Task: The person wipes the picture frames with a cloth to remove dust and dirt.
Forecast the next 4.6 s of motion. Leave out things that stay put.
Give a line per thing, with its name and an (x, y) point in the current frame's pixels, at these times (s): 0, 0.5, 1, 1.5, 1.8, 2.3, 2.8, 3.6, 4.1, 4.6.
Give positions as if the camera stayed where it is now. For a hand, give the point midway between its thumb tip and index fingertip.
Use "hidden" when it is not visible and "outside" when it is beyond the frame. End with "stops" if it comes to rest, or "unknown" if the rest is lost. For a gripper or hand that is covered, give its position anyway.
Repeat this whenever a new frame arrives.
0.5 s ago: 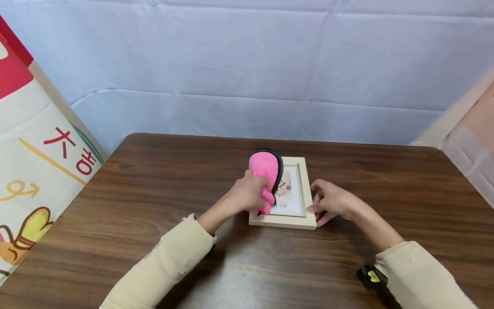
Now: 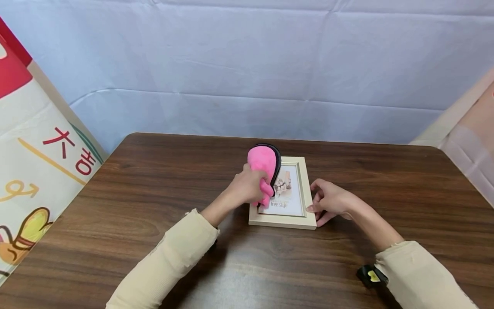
pink and black cloth: (263, 173) (255, 161) (242, 164) (241, 168) (240, 172) (239, 182) (240, 191) (241, 175) (241, 165) (241, 170)
left hand: (271, 191) (261, 177) (248, 178) (248, 181) (248, 186) (247, 198) (246, 209) (249, 190) (251, 178) (249, 184)

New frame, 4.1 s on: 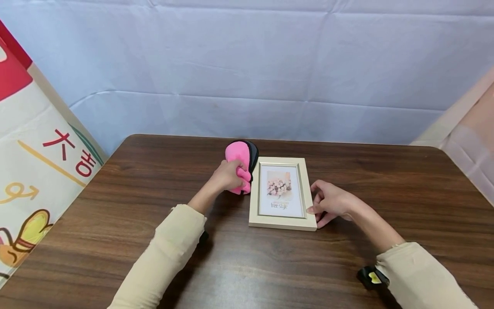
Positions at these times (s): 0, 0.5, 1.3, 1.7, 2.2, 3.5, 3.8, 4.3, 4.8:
pink and black cloth: (241, 166) (241, 171) (239, 193) (248, 195) (258, 194) (283, 195) (276, 195) (271, 195) (285, 195)
left hand: (251, 179) (250, 185) (247, 210) (256, 214) (261, 221) (286, 219) (276, 217) (273, 216) (290, 218)

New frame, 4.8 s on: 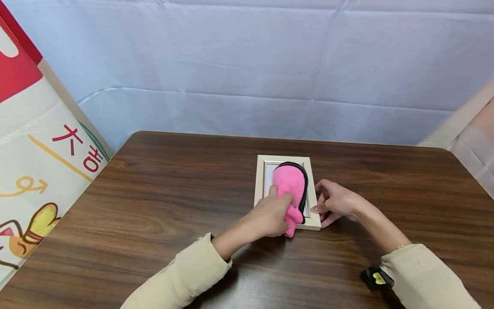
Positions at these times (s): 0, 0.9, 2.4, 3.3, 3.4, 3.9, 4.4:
pink and black cloth: (289, 194) (274, 193) (245, 174) (245, 179) (244, 183) (244, 186) hidden
left hand: (294, 217) (274, 215) (254, 189) (255, 196) (254, 198) (254, 202) unknown

